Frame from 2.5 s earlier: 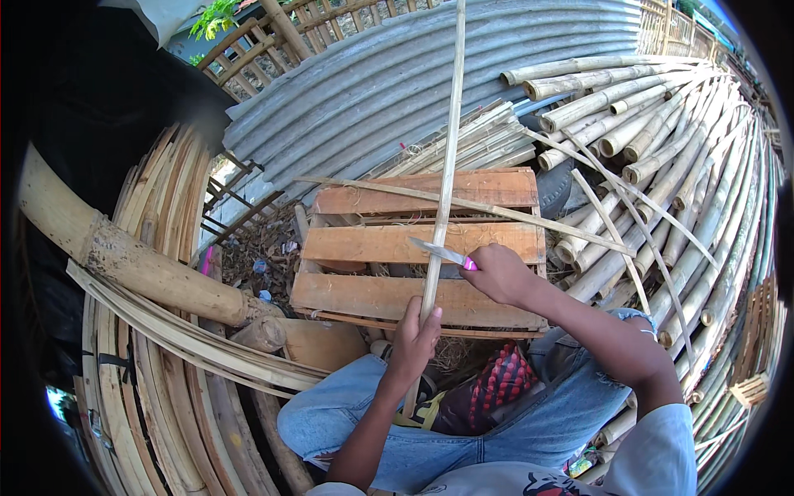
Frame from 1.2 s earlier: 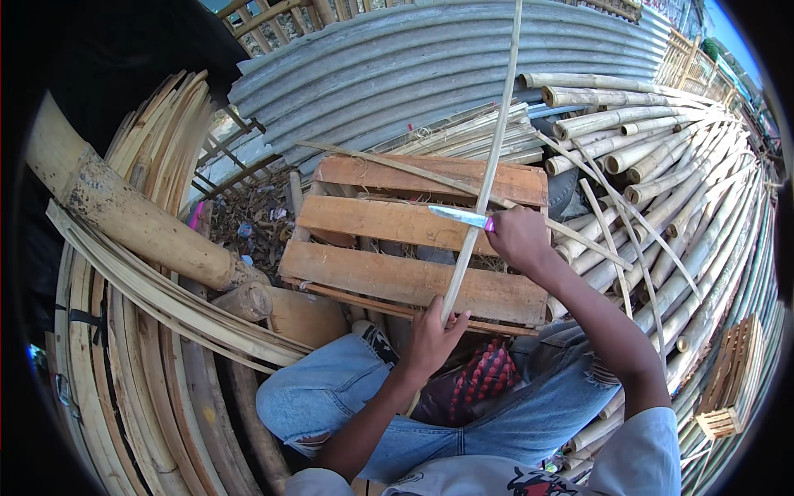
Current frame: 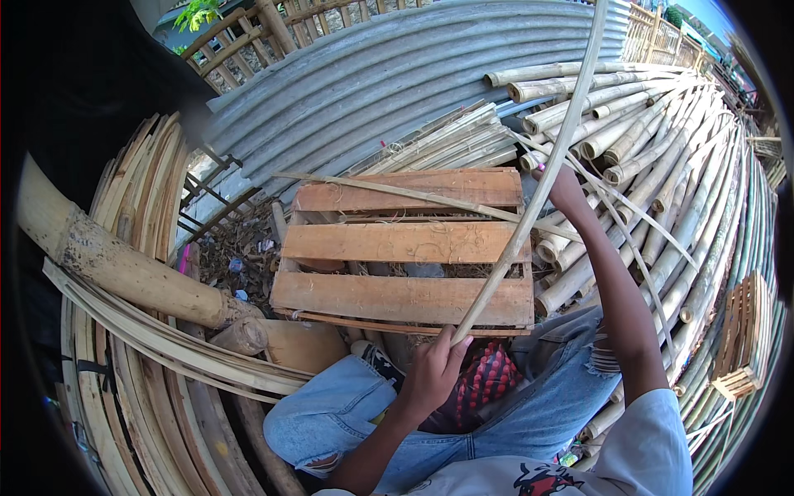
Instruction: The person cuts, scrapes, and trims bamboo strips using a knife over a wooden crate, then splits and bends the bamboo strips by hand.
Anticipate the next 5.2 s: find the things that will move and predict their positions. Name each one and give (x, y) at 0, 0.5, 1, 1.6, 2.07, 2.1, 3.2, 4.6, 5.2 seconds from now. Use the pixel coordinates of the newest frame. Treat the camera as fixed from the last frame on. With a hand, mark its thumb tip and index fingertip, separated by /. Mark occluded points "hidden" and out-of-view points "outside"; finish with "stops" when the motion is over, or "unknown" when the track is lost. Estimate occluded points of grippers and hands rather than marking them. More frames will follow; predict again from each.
long thin bamboo strip: (543, 188) (473, 166) (474, 184) (471, 231) (526, 220) (521, 218) (472, 200) (529, 214) (478, 197)
knife with pink handle: (538, 167) (472, 240) (488, 191) (479, 198) (560, 164) (555, 169) (444, 266) (584, 156) (545, 174)
left hand: (468, 337)/(459, 340) (437, 321)/(432, 326) (435, 328)/(434, 336) (446, 332)/(444, 344) (469, 340)/(467, 350) (467, 338)/(464, 349) (433, 317)/(425, 323) (454, 344)/(449, 355) (369, 222)/(352, 218)
right hand: (536, 171)/(548, 181) (485, 239)/(500, 238) (510, 181)/(521, 189) (504, 193)/(512, 200) (562, 175)/(568, 184) (557, 180)/(564, 188) (461, 258)/(476, 265) (577, 166)/(577, 174) (544, 193)/(551, 182)

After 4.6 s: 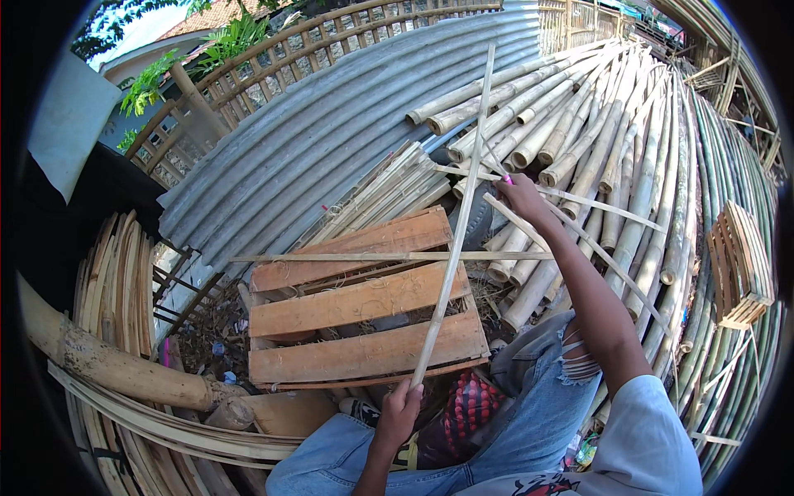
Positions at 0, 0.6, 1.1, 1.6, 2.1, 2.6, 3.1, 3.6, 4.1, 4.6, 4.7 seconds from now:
long thin bamboo strip: (458, 248) (394, 252) (537, 116) (495, 124) (388, 212) (397, 242) (419, 246) (443, 274) (432, 226) (419, 235) (416, 231)
knife with pink handle: (502, 172) (459, 207) (543, 54) outside (390, 293) (414, 217) (413, 240) (457, 182) (454, 182) (444, 201) (441, 206)
left hand: (417, 387)/(417, 397) (302, 299)/(288, 298) (474, 275)/(457, 255) (462, 306)/(458, 304) (391, 361)/(384, 374) (413, 377)/(400, 390) (416, 381)/(402, 393) (435, 429)/(427, 442) (419, 408)/(411, 412) (407, 319)/(423, 321) (401, 301)/(424, 309)
right hand: (498, 184)/(501, 191) (461, 227)/(468, 212) (521, 54)/(525, 67) outside (400, 295)/(414, 294) (422, 243)/(432, 247) (432, 245)/(442, 246) (454, 199)/(457, 212) (432, 195)/(438, 206) (422, 211)/(426, 227) (418, 215)/(421, 232)

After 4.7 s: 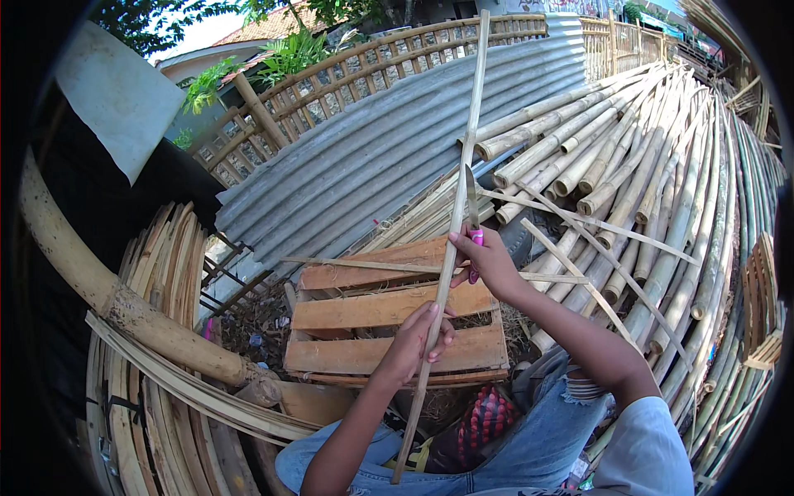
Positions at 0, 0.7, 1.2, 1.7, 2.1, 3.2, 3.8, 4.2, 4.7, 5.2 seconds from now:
long thin bamboo strip: (452, 246) (423, 271) (392, 312) (394, 326) (405, 329) (409, 320) (414, 329) (415, 329) (418, 331) (420, 334)
knife with pink handle: (475, 226) (459, 240) (411, 284) (418, 287) (419, 302) (421, 306) (430, 282) (434, 281) (446, 270) (444, 269)
left hand: (433, 306)/(452, 315) (421, 277)/(430, 302) (383, 337)/(393, 362) (389, 344)/(399, 368) (403, 352)/(405, 367) (402, 354)/(405, 376) (409, 358)/(413, 380) (413, 359)/(416, 380) stops
right hand: (454, 232)/(456, 247) (449, 249)/(466, 261) (423, 300)/(427, 293) (426, 301)/(438, 301) (433, 294)/(449, 297) (435, 304)/(453, 308) (443, 281)/(458, 286) (445, 294)/(458, 298) (445, 297)/(459, 302) (450, 283)/(464, 290)

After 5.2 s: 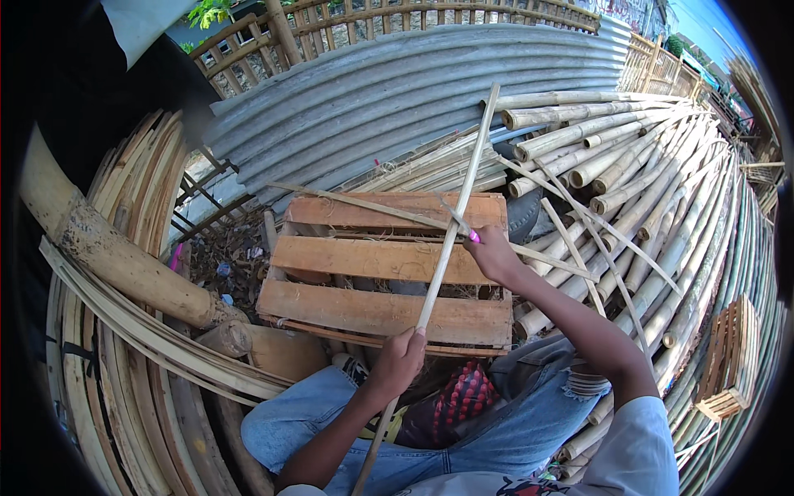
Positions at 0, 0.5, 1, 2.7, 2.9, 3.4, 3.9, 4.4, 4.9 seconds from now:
long thin bamboo strip: (432, 295) (436, 293) (433, 291) (446, 302) (436, 308) (426, 317) (443, 303) (427, 285) (418, 301)
knife with pink handle: (465, 228) (463, 233) (457, 239) (493, 214) (478, 226) (480, 229) (496, 210) (476, 229) (461, 230)
left hand: (424, 328)/(421, 349) (426, 331)/(421, 351) (423, 328)/(419, 349) (434, 330)/(432, 345) (429, 332)/(422, 343) (426, 334)/(415, 343) (428, 334)/(420, 355) (412, 316)/(412, 344) (404, 321)/(394, 345)
right hand: (470, 245)/(480, 255) (467, 253)/(480, 260) (463, 254)/(474, 262) (480, 249)/(492, 256) (473, 252)/(486, 259) (483, 254)/(495, 263) (490, 236)/(500, 245) (478, 250)/(488, 258) (444, 292)/(458, 295)

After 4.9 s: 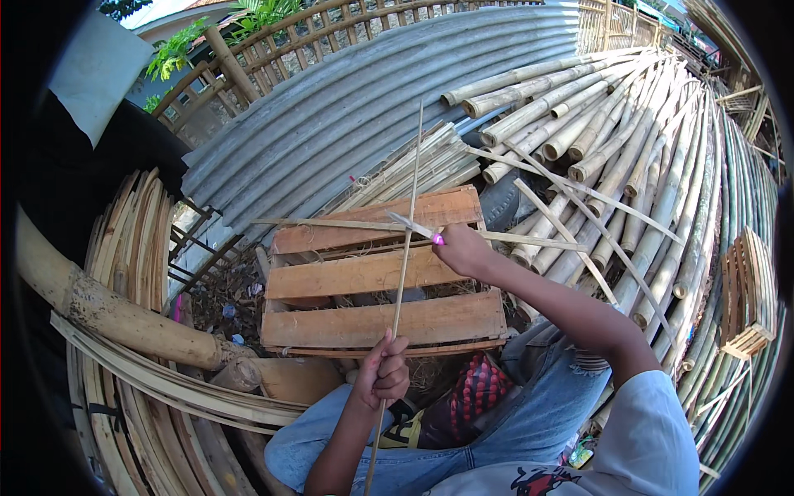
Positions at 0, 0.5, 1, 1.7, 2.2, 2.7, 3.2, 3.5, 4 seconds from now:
long thin bamboo strip: (398, 310) (404, 303) (407, 299) (415, 300) (411, 295) (394, 292) (407, 295) (406, 288) (415, 295)
knife with pink handle: (428, 233) (420, 264) (425, 252) (426, 273) (418, 265) (406, 278) (422, 259) (425, 238) (430, 239)
left hand: (389, 331)/(383, 356) (394, 329)/(394, 358) (399, 327)/(402, 356) (411, 335)/(412, 357) (405, 336)/(405, 355) (394, 328)/(395, 352) (404, 334)/(405, 356) (403, 333)/(402, 355) (407, 332)/(409, 353)
right hand: (424, 296)/(440, 296) (427, 293)/(442, 292) (432, 273)/(446, 277) (443, 265)/(456, 269) (439, 270)/(449, 273) (428, 279)/(439, 280) (436, 265)/(447, 269) (440, 244)/(446, 251) (435, 248)/(445, 251)

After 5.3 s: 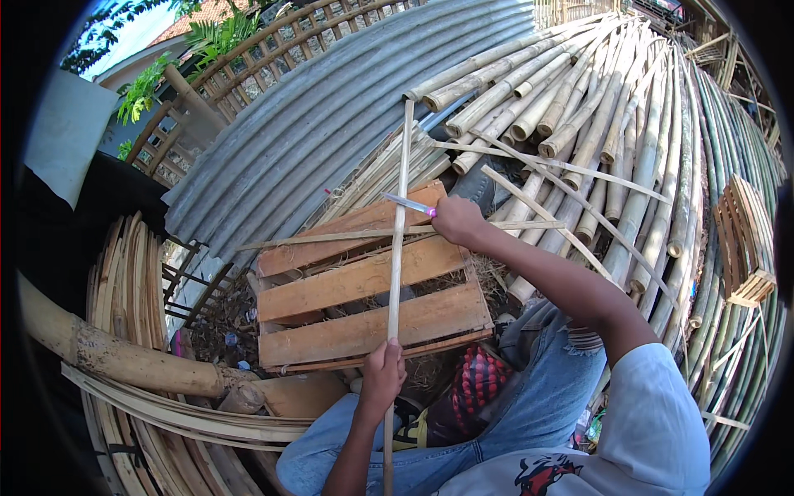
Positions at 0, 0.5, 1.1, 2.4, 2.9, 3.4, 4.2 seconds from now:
long thin bamboo strip: (393, 308) (393, 338) (423, 402) (432, 416) (428, 413) (422, 412) (413, 410)
knife with pink handle: (422, 208) (425, 233) (421, 367) (424, 394) (432, 396) (428, 378) (417, 372)
left hand: (395, 339)/(400, 360) (389, 376)/(400, 398) (423, 447)/(436, 468) (434, 448)/(447, 466) (429, 443)/(442, 462) (423, 442)/(436, 459) (417, 441)/(430, 458)
right hand: (435, 224)/(446, 227) (423, 243)/(438, 248) (429, 380)/(451, 368) (426, 399)/(451, 388) (433, 397)/(456, 382) (432, 412)/(455, 393) (420, 382)/(446, 373)

